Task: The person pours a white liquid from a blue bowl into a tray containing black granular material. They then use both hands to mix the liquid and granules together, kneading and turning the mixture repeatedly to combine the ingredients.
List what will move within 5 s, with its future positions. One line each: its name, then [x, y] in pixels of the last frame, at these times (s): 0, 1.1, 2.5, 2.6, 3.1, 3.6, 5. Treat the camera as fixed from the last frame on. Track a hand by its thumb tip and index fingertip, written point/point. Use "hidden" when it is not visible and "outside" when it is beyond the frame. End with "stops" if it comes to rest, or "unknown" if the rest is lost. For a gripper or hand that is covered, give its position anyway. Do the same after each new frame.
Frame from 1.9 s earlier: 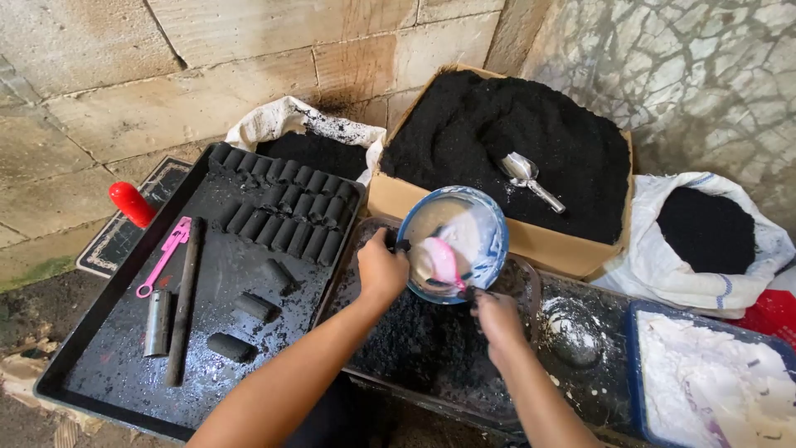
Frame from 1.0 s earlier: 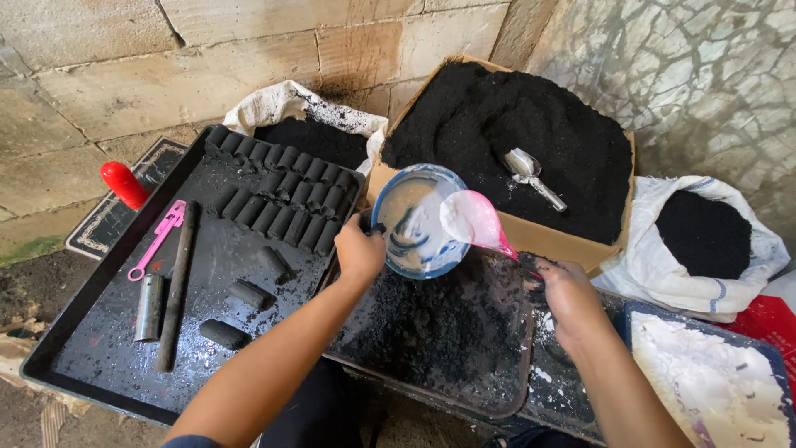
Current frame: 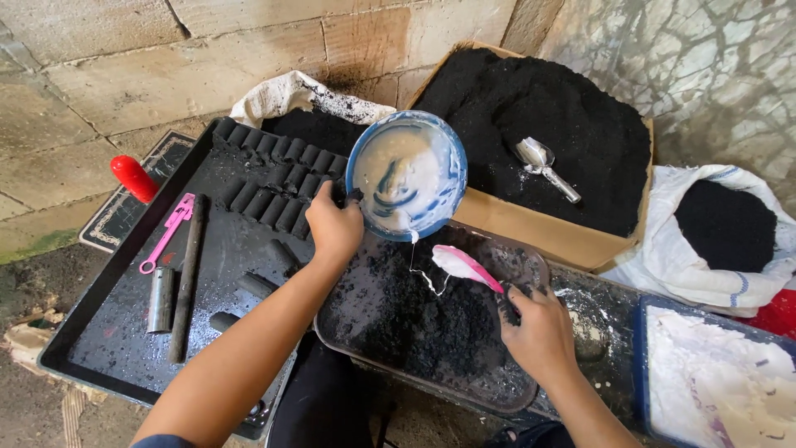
blue plastic bowl: [405, 175] [404, 167] [407, 162] [407, 162] [411, 165] [413, 160] [386, 151]
pink plastic spoon: [475, 271] [485, 254] [476, 293] [477, 292] [497, 274] [492, 272] [470, 287]
left hand: [346, 202]/[328, 178] [341, 193]/[346, 183] [348, 194]/[323, 176] [349, 194]/[323, 176] [353, 197]/[328, 179] [356, 202]/[330, 192] [335, 192]/[322, 183]
right hand: [498, 316]/[507, 288] [525, 324]/[526, 280] [494, 341]/[502, 322] [495, 342]/[506, 319] [515, 332]/[524, 318] [512, 329]/[520, 307] [489, 341]/[497, 319]

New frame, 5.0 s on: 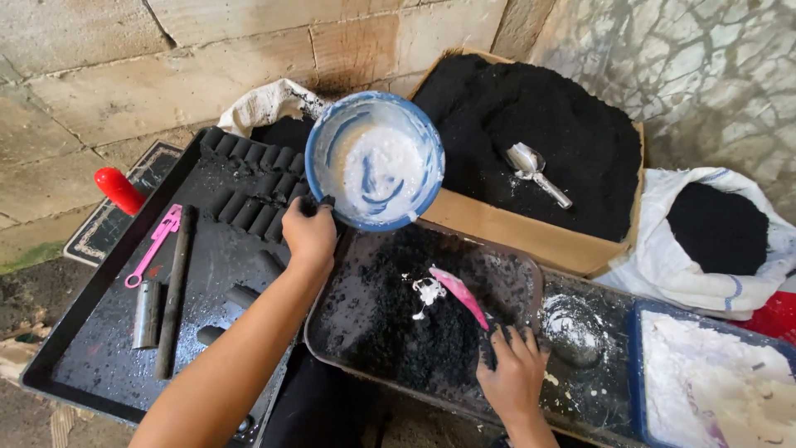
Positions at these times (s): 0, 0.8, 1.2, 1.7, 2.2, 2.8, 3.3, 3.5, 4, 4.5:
blue plastic bowl: [374, 162] [384, 175] [391, 187] [411, 221] [453, 253] [522, 285] [592, 311] [593, 318] [591, 326] [594, 327]
pink plastic spoon: [464, 296] [487, 292] [490, 293] [494, 281] [490, 262] [536, 313] [619, 348] stops
damp black granular mixture: [423, 321] [423, 321] [423, 321] [423, 321] [423, 321] [423, 321] [423, 321] [423, 321] [423, 321] [443, 315]
left hand: [322, 205]/[310, 196] [333, 216]/[310, 208] [339, 225]/[317, 214] [358, 246]/[360, 246] [397, 263]/[377, 251] [487, 291]/[471, 285] [558, 313]/[563, 318] [562, 322]/[564, 325] [560, 334]/[558, 338] [428, 343]/[419, 286]
right hand: [484, 354]/[491, 330] [511, 336]/[501, 333] [528, 336]/[522, 329] [529, 324]/[523, 313] [526, 311]/[523, 283] [593, 350]/[593, 322] outside/[707, 421] outside outside/[616, 437] [450, 381]/[481, 357]

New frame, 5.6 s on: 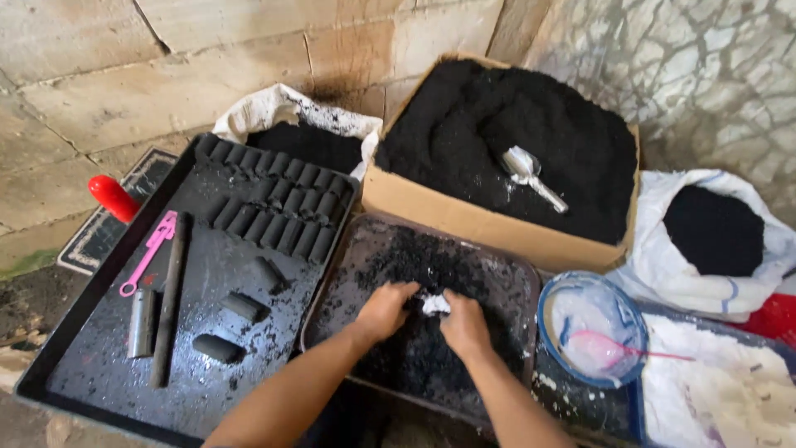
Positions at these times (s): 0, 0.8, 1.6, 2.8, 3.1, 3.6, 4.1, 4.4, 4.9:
damp black granular mixture: [423, 314] [423, 309] [420, 303] [422, 303] [430, 296] [434, 300] [431, 301] [428, 298] [431, 305]
left hand: [406, 310]/[416, 290] [402, 340]/[422, 282] [413, 303]/[415, 260] [403, 300]/[415, 270] [437, 307]/[424, 262] [442, 297]/[437, 262] [404, 319]/[422, 289] [400, 353]/[411, 283] [413, 310]/[429, 288]
right hand: [443, 315]/[442, 294] [429, 340]/[433, 299] [436, 306]/[436, 265] [451, 296]/[440, 275] [429, 316]/[447, 272] [440, 315]/[447, 287] [459, 317]/[457, 302] [429, 360]/[457, 311] [460, 321]/[454, 294]

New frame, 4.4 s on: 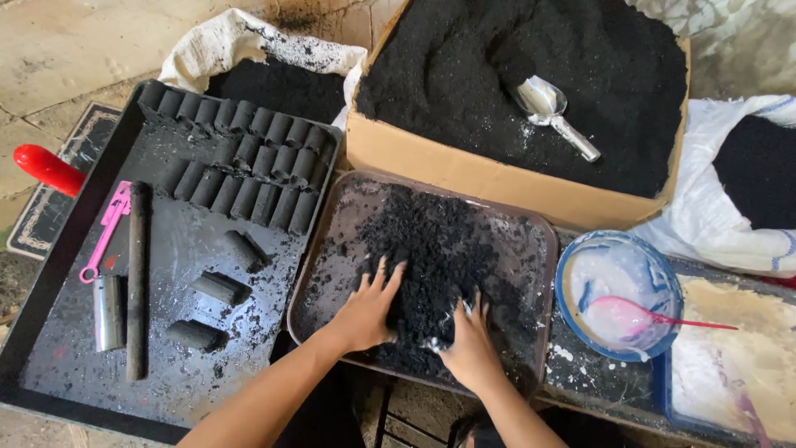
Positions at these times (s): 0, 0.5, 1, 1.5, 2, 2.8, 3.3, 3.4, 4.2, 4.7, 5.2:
left hand: [395, 342]/[404, 260] [410, 288]/[428, 262] [385, 292]/[415, 253] [403, 275]/[406, 210] [399, 316]/[420, 265] [435, 316]/[449, 266] [416, 295]/[430, 264] [416, 297]/[427, 265] [432, 289]/[427, 241] [422, 307]/[448, 289] [380, 310]/[400, 258]
right hand: [429, 348]/[460, 289] [465, 298]/[457, 267] [457, 291]/[467, 256] [431, 270]/[440, 232] [448, 304]/[426, 280] [454, 270]/[439, 276] [468, 279]/[455, 286] [474, 279]/[461, 285] [485, 283]/[472, 297] [480, 281]/[473, 300] [481, 329]/[477, 297]

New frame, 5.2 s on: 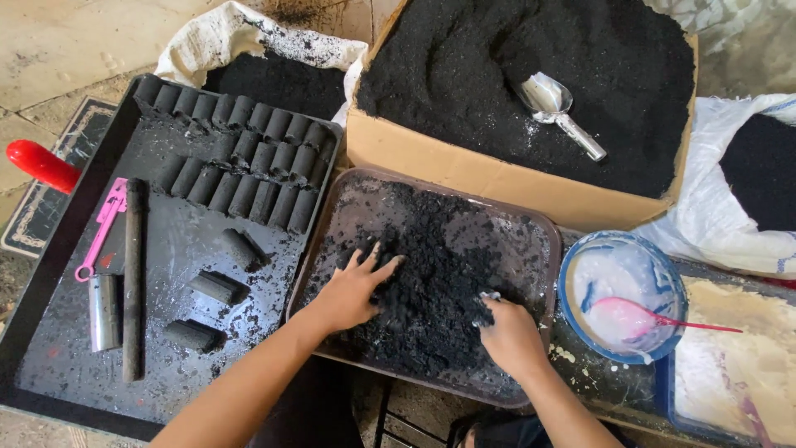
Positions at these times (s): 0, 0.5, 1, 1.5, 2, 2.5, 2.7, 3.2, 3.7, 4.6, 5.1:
left hand: [381, 310]/[402, 257] [389, 300]/[410, 254] [399, 286]/[413, 233] [381, 307]/[401, 240] [387, 322]/[410, 271] [389, 265]/[411, 243] [377, 278]/[399, 258] [408, 260]/[400, 205] [391, 279]/[405, 240] [349, 353]/[379, 261] [401, 306]/[419, 243]
right hand: [483, 329]/[480, 297] [421, 325]/[430, 270] [447, 305]/[438, 279] [423, 290]/[422, 251] [448, 310]/[427, 280] [476, 279]/[467, 255] [473, 306]/[474, 262] [467, 255]/[487, 230] [442, 274]/[431, 248] [499, 338]/[459, 286] [457, 290]/[435, 260]

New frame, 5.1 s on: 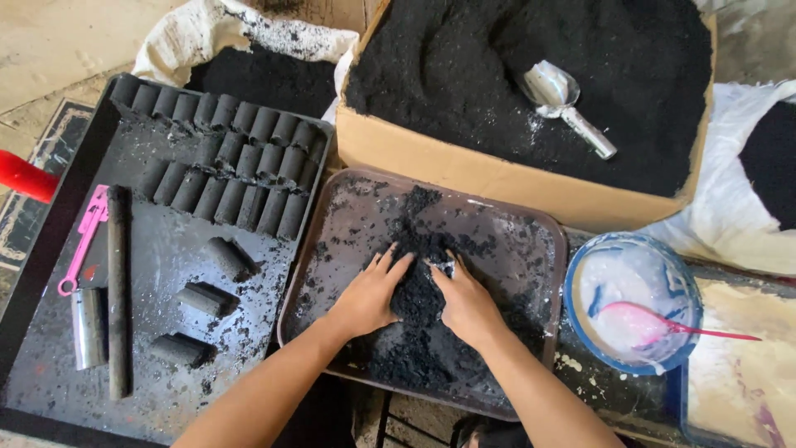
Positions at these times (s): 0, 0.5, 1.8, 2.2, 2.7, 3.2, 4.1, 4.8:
left hand: [396, 321]/[414, 254] [390, 280]/[419, 252] [402, 292]/[421, 259] [412, 300]/[404, 244] [389, 294]/[394, 244] [385, 306]/[401, 258] [389, 289]/[411, 262] [412, 316]/[434, 291]
right hand: [456, 303]/[432, 270] [453, 304]/[446, 263] [469, 345]/[418, 310] [455, 355]/[409, 315] [462, 355]/[429, 318] [444, 322]/[432, 288] [460, 316]/[453, 272] [445, 312]/[462, 254]

